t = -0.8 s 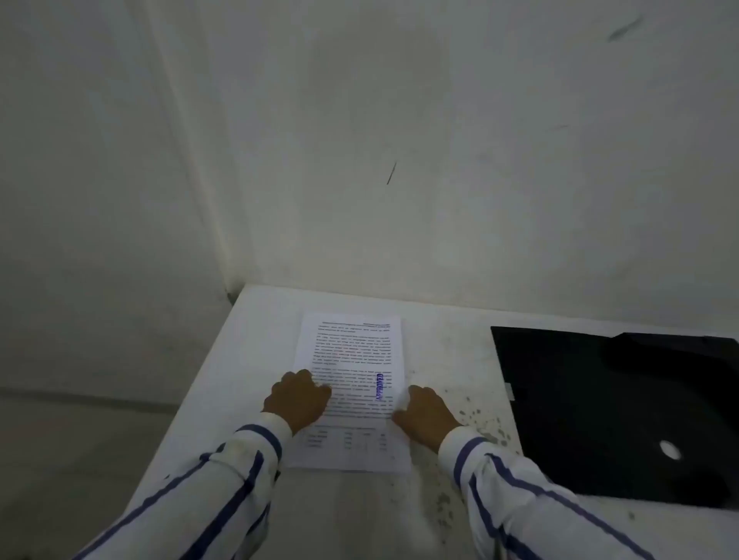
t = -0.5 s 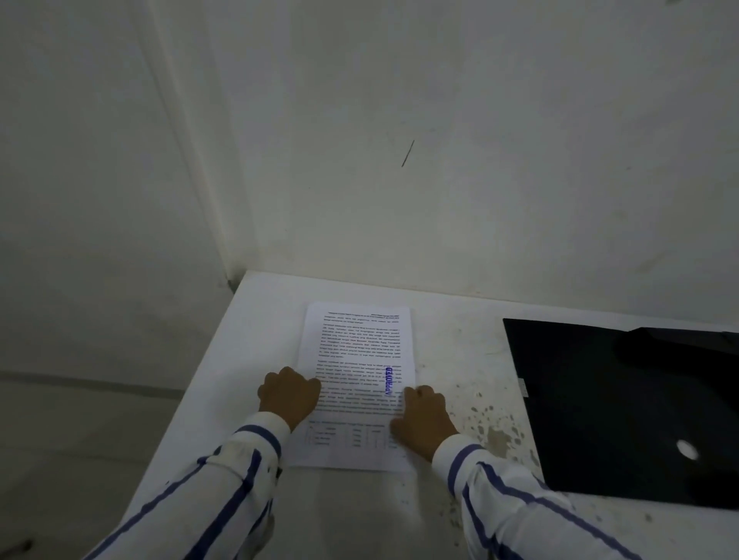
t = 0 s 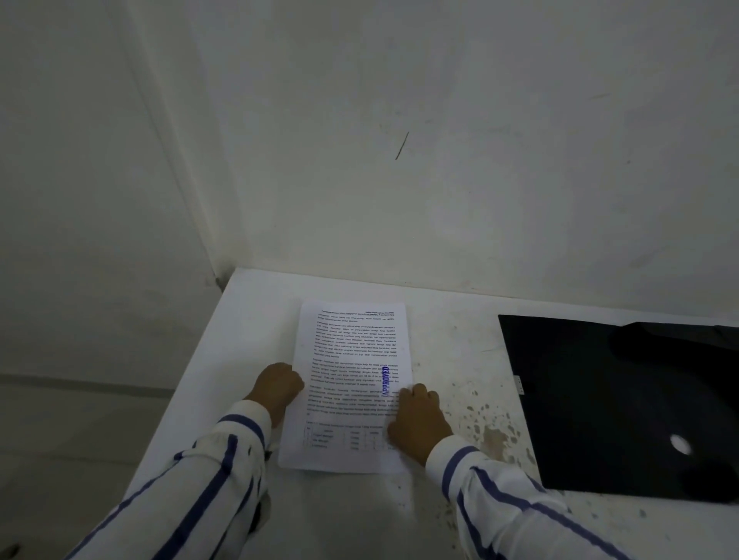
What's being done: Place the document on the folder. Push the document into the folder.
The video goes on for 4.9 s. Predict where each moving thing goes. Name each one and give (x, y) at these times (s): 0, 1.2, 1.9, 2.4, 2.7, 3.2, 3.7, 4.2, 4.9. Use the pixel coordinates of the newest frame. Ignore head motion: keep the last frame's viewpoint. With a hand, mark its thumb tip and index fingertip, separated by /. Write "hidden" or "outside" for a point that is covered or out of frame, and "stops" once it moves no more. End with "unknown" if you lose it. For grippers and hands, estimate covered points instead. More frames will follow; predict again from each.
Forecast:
printed white document with blue stamp: (349, 382) (517, 358) (695, 419) (662, 411) (660, 408) (669, 409) (678, 411) (695, 414) (736, 417)
left hand: (296, 388)/(302, 387) (443, 354)/(446, 341) (595, 413)/(597, 398) (568, 405)/(573, 402) (566, 404)/(579, 406) (564, 403)/(563, 391) (559, 408)/(563, 388) (566, 409)/(561, 386) (586, 408)/(583, 393)
right hand: (392, 414)/(398, 399) (561, 381)/(558, 370) (722, 426)/(718, 413) (678, 417)/(672, 401) (672, 416)/(666, 399) (681, 417)/(674, 415) outside/(734, 464) outside/(725, 457) outside/(726, 452)

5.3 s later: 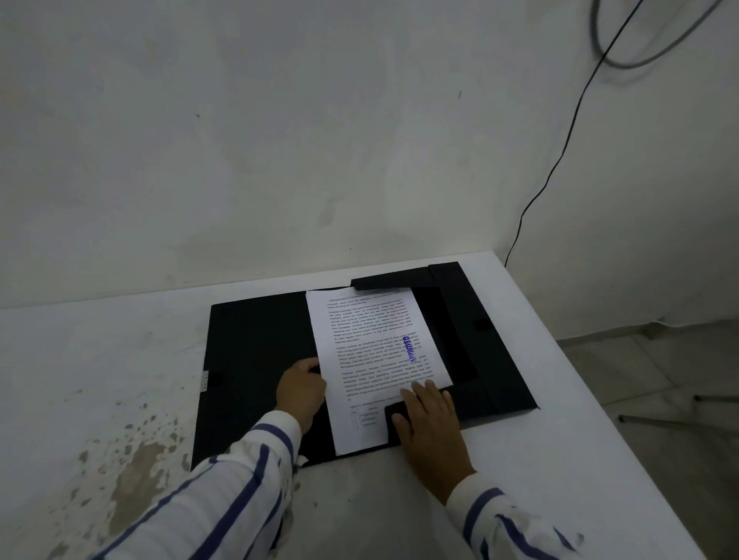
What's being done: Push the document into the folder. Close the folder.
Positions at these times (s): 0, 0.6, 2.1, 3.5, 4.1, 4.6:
printed white document with blue stamp: (376, 364) (447, 341) (431, 344) (431, 344) hidden hidden
black box folder: (312, 350) (312, 350) (312, 350) (411, 361) (429, 338) (416, 345)
left hand: (319, 384)/(326, 363) (363, 376)/(371, 354) (281, 391)/(271, 374) (323, 312)/(336, 287) (425, 372)/(398, 342) (424, 378)/(398, 348)
right hand: (403, 399)/(406, 406) (477, 380)/(484, 377) (358, 403)/(367, 379) (324, 316)/(323, 284) (505, 358)/(511, 323) (482, 371)/(488, 342)

